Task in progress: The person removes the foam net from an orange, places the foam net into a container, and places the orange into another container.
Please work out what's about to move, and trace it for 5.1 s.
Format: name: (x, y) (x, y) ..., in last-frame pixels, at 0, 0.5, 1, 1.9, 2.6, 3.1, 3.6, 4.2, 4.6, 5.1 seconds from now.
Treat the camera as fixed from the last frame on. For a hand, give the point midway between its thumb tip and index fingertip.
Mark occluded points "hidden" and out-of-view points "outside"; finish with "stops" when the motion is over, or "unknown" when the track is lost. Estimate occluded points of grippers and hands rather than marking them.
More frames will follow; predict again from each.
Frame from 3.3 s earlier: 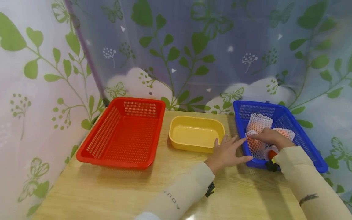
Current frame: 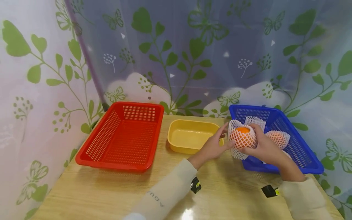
orange: (244, 137) (224, 140) (208, 150) (199, 166) (198, 168) (199, 169) stops
white foam net: (242, 139) (224, 143) (208, 150) (198, 168) (198, 169) stops
left hand: (228, 130) (219, 135) (207, 145) (199, 161) (198, 163) (199, 161) (197, 157) stops
right hand: (239, 135) (223, 139) (207, 148) (197, 163) (198, 159) (200, 159) (200, 158) (200, 157) (199, 159) (197, 160)

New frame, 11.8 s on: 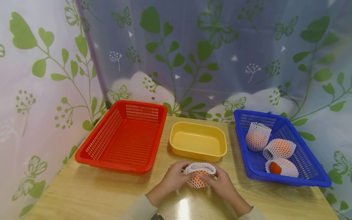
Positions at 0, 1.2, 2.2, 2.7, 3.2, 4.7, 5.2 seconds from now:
white foam net: (199, 174) (199, 174) (199, 170) (198, 168) (199, 169) (196, 166) (197, 165)

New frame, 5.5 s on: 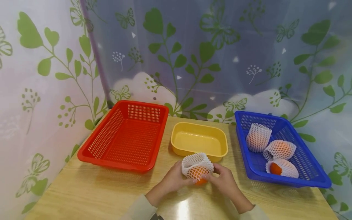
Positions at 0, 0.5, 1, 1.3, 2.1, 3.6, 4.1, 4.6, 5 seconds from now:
white foam net: (197, 166) (196, 164) (198, 163) (199, 162) (202, 159) (212, 137) (213, 136) (212, 138) (210, 137)
right hand: (202, 167) (201, 164) (202, 165) (202, 163) (202, 162) (214, 141) (218, 136) (215, 136) (212, 137)

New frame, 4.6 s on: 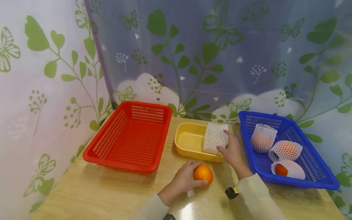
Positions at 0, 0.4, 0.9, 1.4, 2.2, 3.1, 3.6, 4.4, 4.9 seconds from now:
orange: (203, 175) (203, 176) (203, 176) (203, 175) (202, 176) (198, 180) (193, 184) (172, 159) (142, 113)
left hand: (204, 170) (204, 169) (204, 169) (204, 169) (203, 170) (197, 177) (193, 181) (175, 155) (146, 112)
right hand: (219, 136) (216, 138) (219, 141) (220, 143) (211, 136) (174, 128) (165, 138) (164, 138) (163, 134)

